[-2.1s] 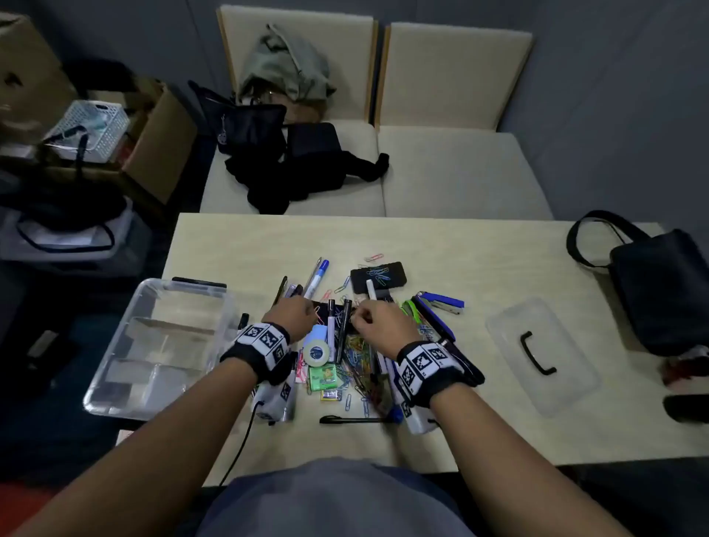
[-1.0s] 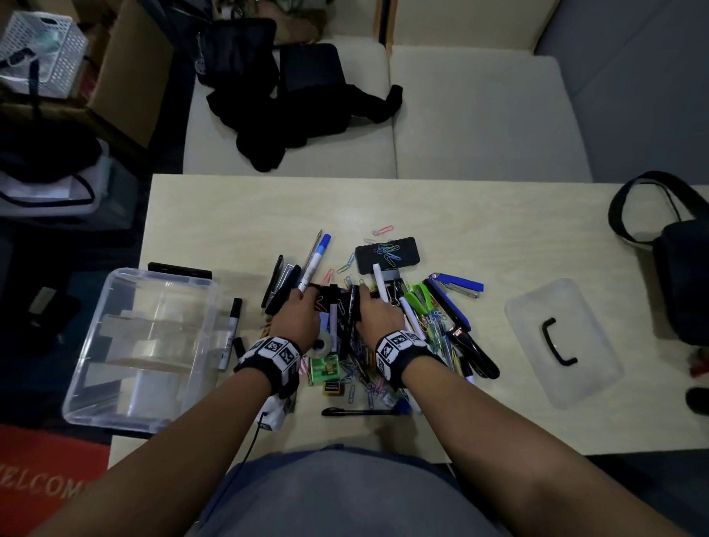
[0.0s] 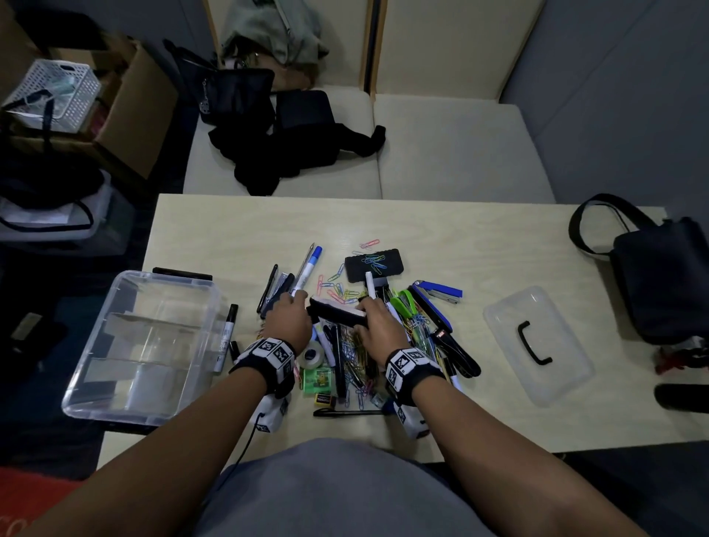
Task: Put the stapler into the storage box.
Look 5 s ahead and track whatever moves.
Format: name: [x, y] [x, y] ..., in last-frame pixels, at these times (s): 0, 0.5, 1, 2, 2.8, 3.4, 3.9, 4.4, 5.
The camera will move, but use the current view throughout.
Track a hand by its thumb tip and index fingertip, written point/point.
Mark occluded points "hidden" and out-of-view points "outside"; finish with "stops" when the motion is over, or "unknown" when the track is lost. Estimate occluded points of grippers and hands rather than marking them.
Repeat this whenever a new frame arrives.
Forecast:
small dark box with pink and orange cover: [337, 313] [338, 311] [316, 298] [179, 276] [171, 312] [159, 313] [173, 314] [172, 315] [196, 315]
left hand: [304, 316]/[303, 298] [312, 302]/[320, 294] [286, 283]/[295, 264] [176, 275]/[160, 287] [149, 272]/[147, 293] [158, 273]/[157, 290] [159, 273]/[156, 294] [160, 272]/[156, 289] [200, 266]/[202, 270]
right hand: [361, 326]/[359, 313] [343, 324]/[357, 320] [316, 301]/[319, 282] [170, 289]/[171, 245] [178, 315]/[175, 305] [167, 315]/[164, 315] [182, 319]/[186, 318] [194, 317]/[196, 319] [241, 292]/[232, 293]

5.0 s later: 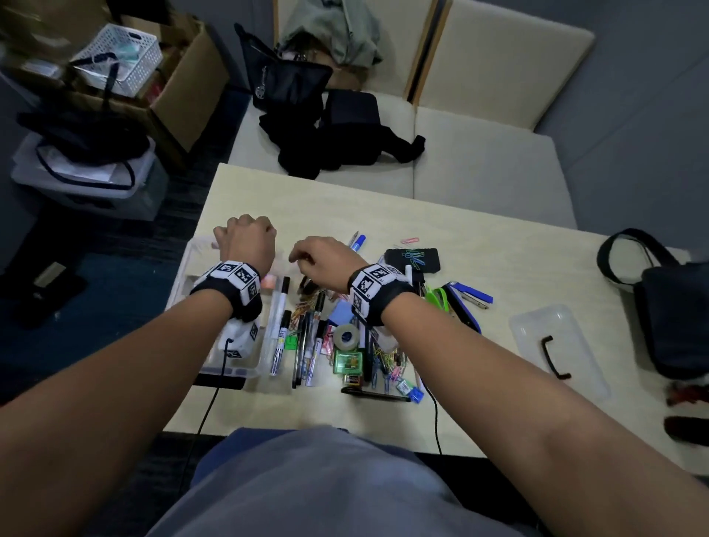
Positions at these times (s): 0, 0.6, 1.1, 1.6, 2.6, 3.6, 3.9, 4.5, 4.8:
blue whiteboard eraser with black felt: [412, 260] [412, 260] [410, 258] [399, 253] [367, 295] [370, 312] [370, 310] [373, 306] [372, 302]
left hand: [266, 230]/[265, 234] [372, 253]/[370, 247] [393, 265]/[389, 243] [380, 252]/[371, 248] [361, 288]/[356, 280] [353, 300]/[348, 290] [359, 300]/[354, 292] [361, 294]/[357, 282] [359, 290]/[358, 281]
right hand: [304, 258]/[293, 259] [408, 263]/[398, 260] [429, 266]/[431, 249] [424, 257]/[423, 238] [384, 307]/[390, 304] [389, 337]/[394, 333] [377, 323]/[389, 318] [387, 334]/[387, 329] [388, 335]/[392, 324]

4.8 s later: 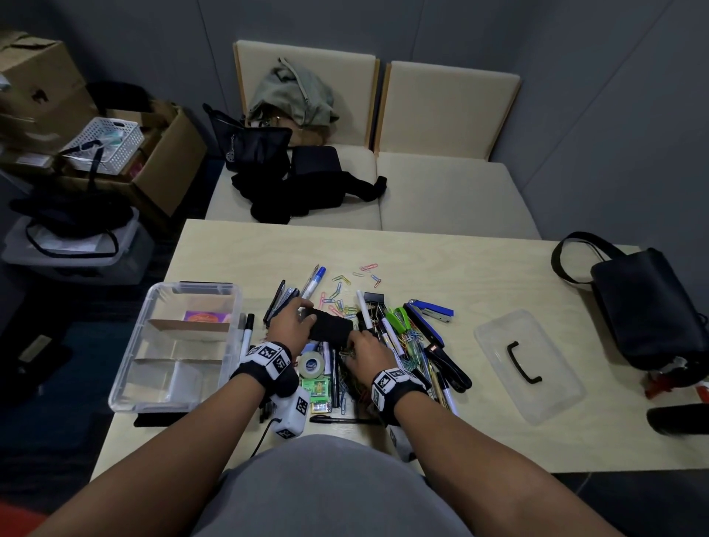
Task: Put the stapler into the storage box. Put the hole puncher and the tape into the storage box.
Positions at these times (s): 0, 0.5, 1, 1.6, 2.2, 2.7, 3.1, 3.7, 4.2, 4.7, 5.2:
blue whiteboard eraser with black felt: [330, 327] [328, 323] [295, 305] [191, 283] [201, 307] [203, 311] [206, 314] [215, 316] [207, 312] stops
left hand: [313, 315]/[312, 307] [312, 299]/[310, 312] [283, 287]/[274, 292] [177, 267]/[164, 271] [187, 301]/[175, 298] [174, 311]/[170, 306] [177, 314]/[177, 315] [193, 326]/[191, 328] [202, 312]/[201, 321] [262, 295]/[262, 284] [295, 319]/[285, 299]
right hand: [348, 356]/[351, 346] [345, 335]/[343, 324] [311, 313]/[309, 304] [231, 323]/[252, 291] [226, 329]/[243, 293] [225, 327]/[244, 291] [226, 327]/[245, 291] [225, 328]/[243, 291] [229, 325]/[245, 294] [294, 329]/[299, 335] [317, 348]/[318, 351]

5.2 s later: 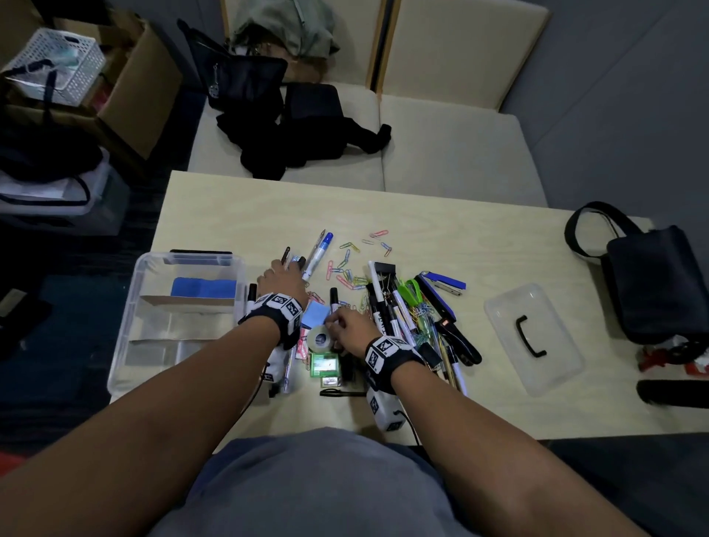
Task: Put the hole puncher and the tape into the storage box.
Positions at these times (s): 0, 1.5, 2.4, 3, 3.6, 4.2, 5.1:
black stapler: [292, 262] [360, 268] [357, 277] [358, 273] [365, 274] [367, 265] [280, 247]
small green stapler: [410, 292] [406, 287] [382, 290] [377, 294] [382, 294] [386, 286] [308, 273]
blue stapler: [439, 287] [439, 287] [439, 287] [439, 287] [438, 286] [424, 265] [369, 269]
left hand: [302, 291]/[291, 269] [365, 269]/[354, 275] [381, 286]/[365, 294] [375, 287]/[360, 290] [379, 288]/[365, 287] [384, 276]/[369, 272] [295, 261]/[286, 259]
right hand: [328, 325]/[329, 326] [407, 296]/[414, 280] [375, 299]/[383, 270] [414, 293]/[409, 275] [427, 290]/[430, 275] [426, 278]/[431, 255] [366, 252]/[380, 254]

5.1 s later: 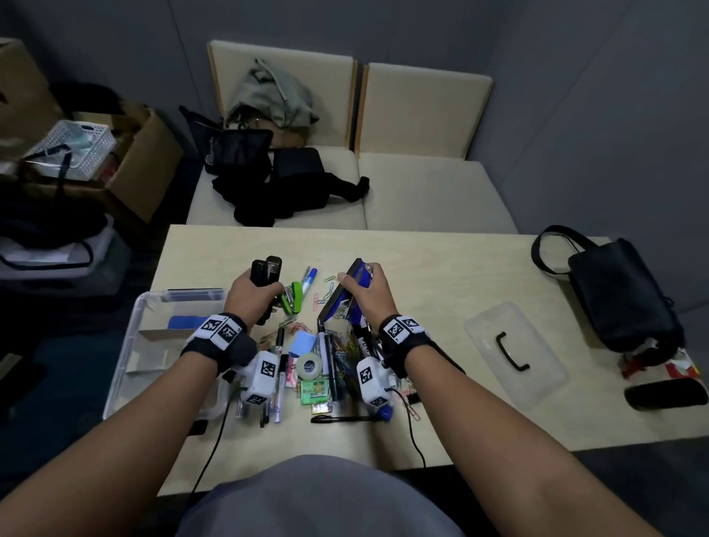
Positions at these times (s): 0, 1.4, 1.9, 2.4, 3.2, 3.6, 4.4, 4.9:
black stapler: [265, 277] [128, 289] [121, 289] [135, 288] [167, 290] [183, 299] [206, 316] [206, 316]
small green stapler: [291, 298] [156, 321] [156, 319] [170, 314] [224, 283] [221, 286] [227, 285] [223, 301]
blue stapler: [347, 291] [179, 304] [174, 316] [181, 320] [195, 324] stops
left hand: [279, 288]/[271, 287] [146, 300]/[142, 308] [137, 297]/[141, 303] [153, 295]/[146, 301] [177, 296]/[169, 294] [169, 305]/[181, 296] [187, 309]/[191, 311] [187, 311]/[188, 314]
right hand: [341, 275]/[355, 276] [194, 301]/[186, 292] [189, 315]/[186, 313] [185, 315]/[184, 304] [207, 301]/[217, 273] [209, 298]/[217, 273] [204, 293]/[216, 267] [216, 300]/[212, 290]

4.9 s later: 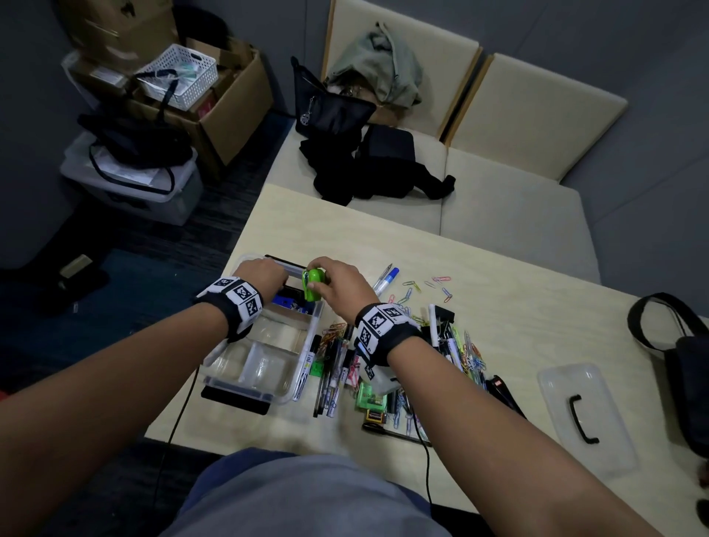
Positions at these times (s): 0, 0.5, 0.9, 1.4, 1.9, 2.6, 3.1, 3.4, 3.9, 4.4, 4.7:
small green stapler: [314, 283] [309, 290] [307, 297] stops
large black stapler with orange label: [504, 396] [504, 396] [504, 396] [504, 396] [504, 396] [504, 396] [505, 388] [505, 390] [507, 387] [499, 361] [500, 352]
slim black pen-like tool: hidden hidden hidden hidden hidden hidden hidden hidden [429, 341] [426, 319] [430, 307]
left hand: [275, 282]/[274, 284] [274, 271]/[279, 268] [276, 265]/[283, 266] [262, 284]/[269, 285] [265, 285]/[273, 285] [361, 298]/[364, 292] [410, 365]/[410, 356] [422, 366]/[417, 363] [437, 350]/[419, 348] [434, 323]/[418, 321] [445, 313]/[429, 316]
right hand: [311, 283]/[309, 271] [300, 295]/[309, 279] [315, 297]/[315, 289] [324, 295]/[316, 293] [321, 297]/[318, 296] [417, 317]/[419, 308] [499, 393]/[506, 377] [499, 399]/[505, 386] [493, 390]/[506, 384] [484, 366]/[493, 371] [484, 352]/[484, 361]

